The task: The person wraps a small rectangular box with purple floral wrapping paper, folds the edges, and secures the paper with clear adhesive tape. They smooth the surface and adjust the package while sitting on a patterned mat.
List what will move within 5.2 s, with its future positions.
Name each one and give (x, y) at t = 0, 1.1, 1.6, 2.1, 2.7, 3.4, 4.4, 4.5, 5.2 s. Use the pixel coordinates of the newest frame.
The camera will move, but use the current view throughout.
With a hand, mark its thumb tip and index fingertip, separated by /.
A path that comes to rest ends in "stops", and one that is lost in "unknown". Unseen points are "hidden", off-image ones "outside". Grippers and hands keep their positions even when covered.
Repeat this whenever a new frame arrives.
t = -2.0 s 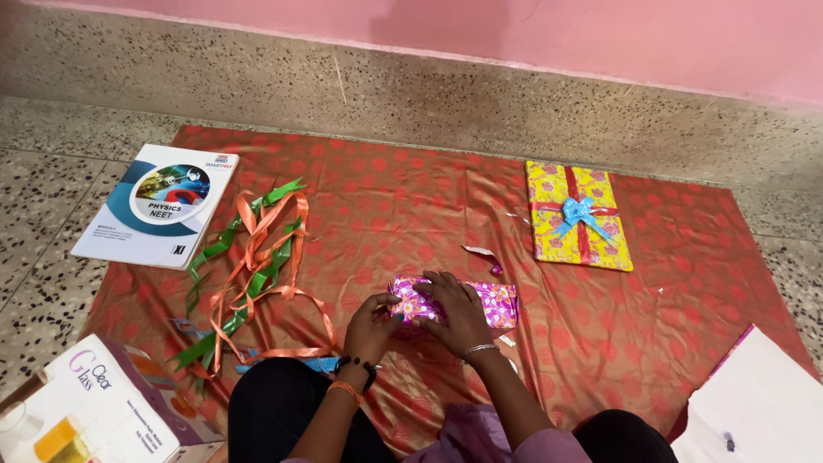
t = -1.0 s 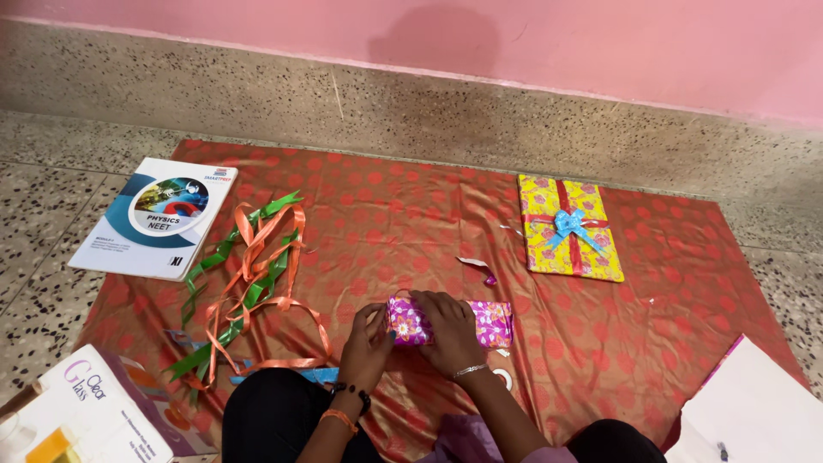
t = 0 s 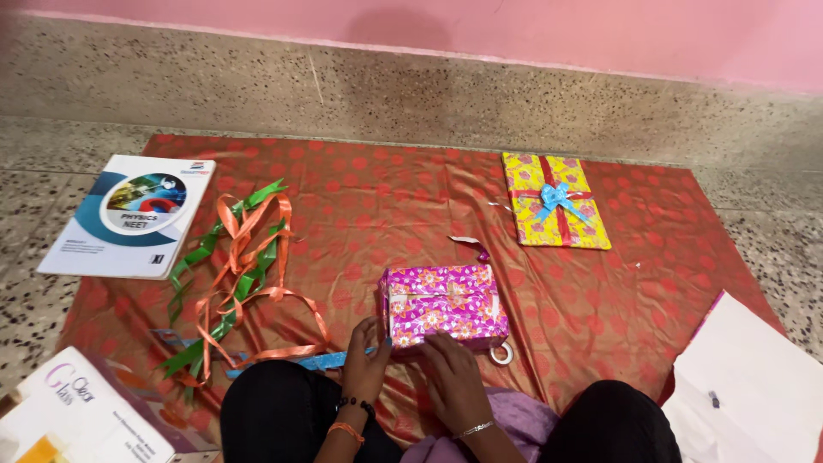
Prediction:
box wrapped in purple floral paper: (444, 307) (436, 307) (424, 306) stops
small tape roll with red label: (502, 352) hidden hidden (502, 356) (510, 348) (478, 314) (503, 319) (499, 327) (513, 344)
left hand: (389, 342)/(375, 321) (398, 342)/(377, 311) (384, 342)/(369, 315) (381, 339)/(362, 314) (384, 343)/(360, 313) (464, 329)/(473, 322) (493, 344)/(503, 331) (493, 340)/(498, 333) (489, 362)/(505, 341)
right hand: (429, 379)/(423, 342) (467, 345)/(487, 312) (463, 347)/(479, 307) (490, 360)/(502, 337) (503, 338)/(507, 329) (474, 338)/(495, 292) (478, 351)/(506, 291) (479, 362)/(498, 300) (520, 351)/(519, 311)

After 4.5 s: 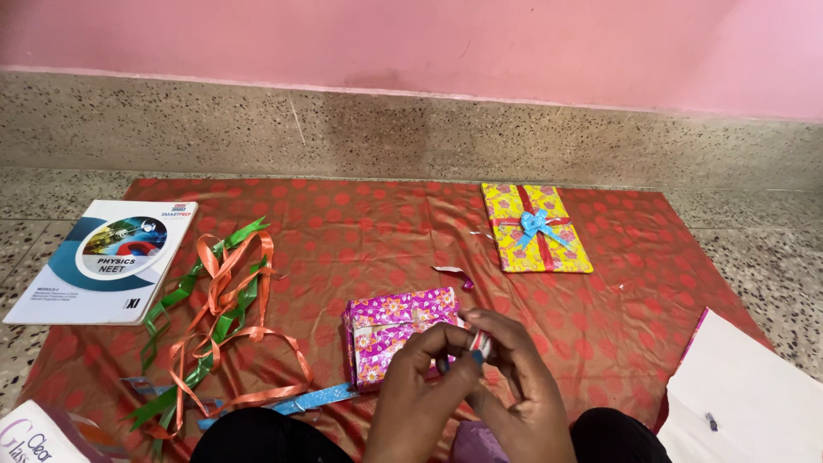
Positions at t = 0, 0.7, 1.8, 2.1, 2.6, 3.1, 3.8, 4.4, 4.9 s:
small tape roll with red label: (478, 346) (492, 362) (497, 357) (499, 357) (515, 355) (521, 364) stops
left hand: (473, 361)/(479, 353) (470, 382)/(485, 360) (475, 370)/(469, 326) (497, 388)/(484, 356) (515, 401)/(508, 365) (517, 403)/(516, 377) (506, 405)/(512, 371) stops
right hand: (462, 384)/(476, 319) (502, 370)/(498, 329) (509, 387)/(524, 364) (499, 390)/(519, 376) (501, 398)/(562, 329) (504, 393)/(528, 335) (502, 389)/(529, 328) (499, 395)/(527, 325) (502, 388)/(525, 325)

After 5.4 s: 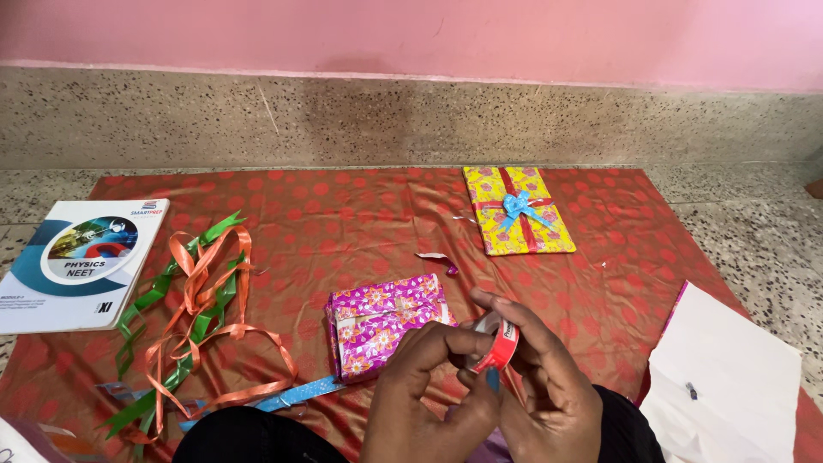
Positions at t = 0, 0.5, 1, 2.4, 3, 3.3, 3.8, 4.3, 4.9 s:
small tape roll with red label: (494, 343) (483, 343) (485, 341) (489, 341) (497, 340) (495, 340) (496, 338) (486, 328) (481, 323)
left hand: (488, 379)/(491, 347) (473, 382)/(476, 348) (484, 377)/(481, 349) (480, 374)/(490, 358) (474, 379)/(498, 348) (476, 381)/(494, 351) (485, 376)/(497, 342) (487, 369)/(491, 334) (487, 367)/(484, 331)
right hand: (482, 371)/(501, 305) (472, 372)/(491, 303) (479, 366)/(494, 302) (468, 380)/(494, 300) (476, 383)/(501, 291) (476, 381)/(498, 295) (480, 379)/(504, 288) (483, 372)/(514, 335) (489, 366)/(517, 338)

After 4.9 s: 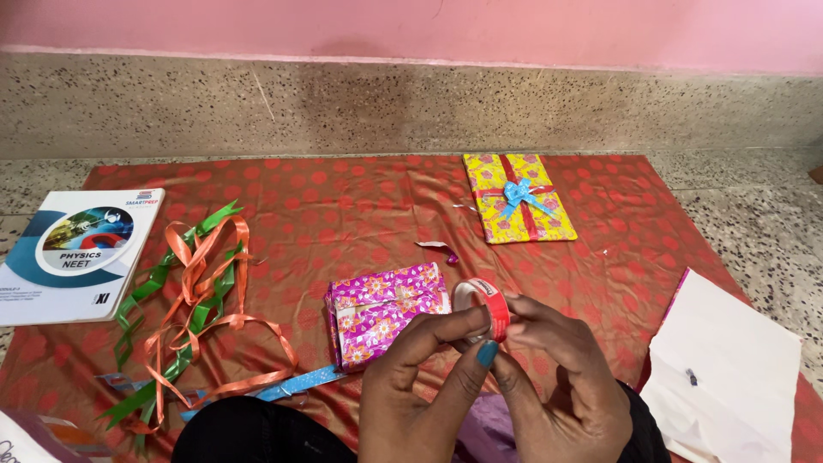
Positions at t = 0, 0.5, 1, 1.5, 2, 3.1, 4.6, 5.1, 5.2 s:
small tape roll with red label: (481, 310) (478, 310) (480, 309) (478, 310) (503, 331) (470, 330) (449, 340) stops
left hand: (487, 354)/(484, 318) (492, 355)/(486, 318) (492, 354)/(486, 319) (489, 352)/(481, 321) (466, 353)/(483, 327) (448, 340)/(452, 315) (439, 316)/(461, 317) (445, 318)/(464, 312) (446, 319)/(465, 314)
right hand: (489, 353)/(517, 325) (495, 352)/(519, 323) (493, 353)/(520, 329) (491, 352)/(512, 334) (475, 364)/(525, 285) (478, 376)/(494, 321) (455, 376)/(486, 342) (460, 375)/(477, 358) (461, 373)/(480, 360)

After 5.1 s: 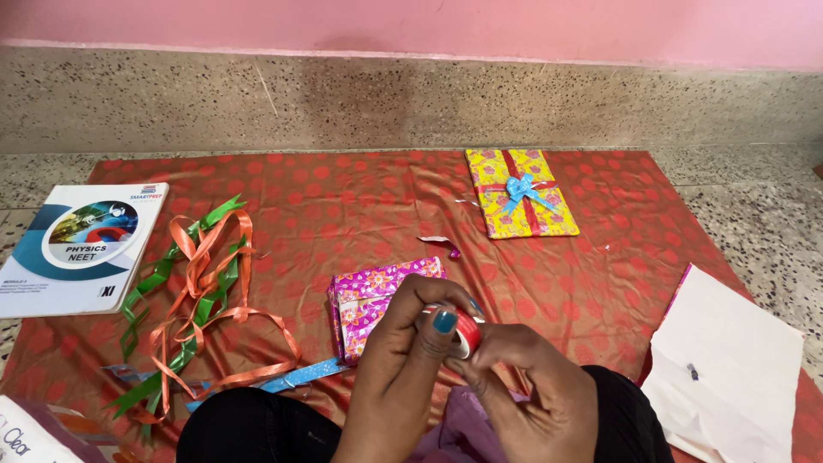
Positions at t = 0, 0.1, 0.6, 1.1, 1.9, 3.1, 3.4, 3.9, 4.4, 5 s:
right hand: (463, 371)/(481, 353) (465, 368)/(484, 356) (468, 370)/(491, 339) (467, 366)/(490, 335) (461, 364)/(485, 332) (461, 365)/(487, 340) (464, 364)/(486, 332) (458, 363)/(481, 329) (454, 367)/(481, 325) (447, 372)/(472, 341)

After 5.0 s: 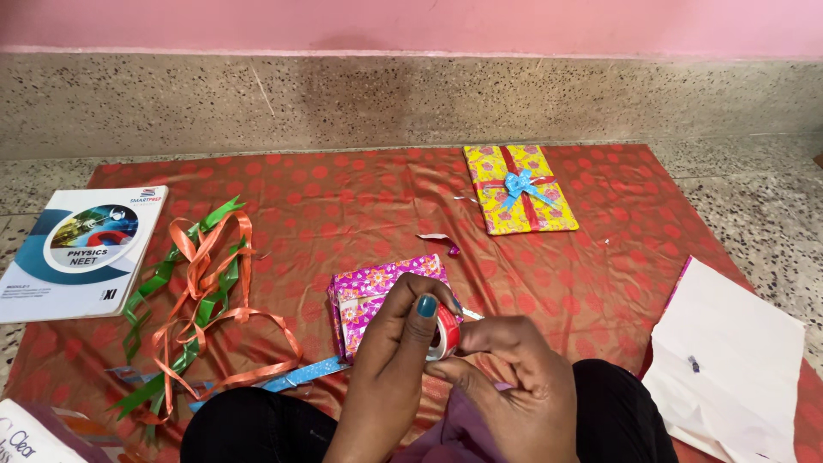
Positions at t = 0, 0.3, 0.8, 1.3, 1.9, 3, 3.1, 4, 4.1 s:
small tape roll with red label: (436, 332) (435, 332) (430, 336) (430, 338) (424, 324) (419, 325) (420, 328) (400, 316) (401, 318)
left hand: (430, 302)/(449, 310) (433, 303)/(452, 311) (432, 306)/(448, 315) (436, 305)/(444, 319) (421, 290)/(434, 305) (420, 296)/(435, 307) (422, 299)/(437, 309) (389, 287)/(404, 298) (392, 289)/(406, 300)
right hand: (442, 368)/(466, 336) (444, 368)/(463, 336) (467, 347)/(463, 322) (459, 341)/(469, 327) (460, 335)/(462, 319) (448, 337)/(453, 313) (453, 334)/(454, 315) (435, 340)/(441, 325) (437, 338)/(442, 325)

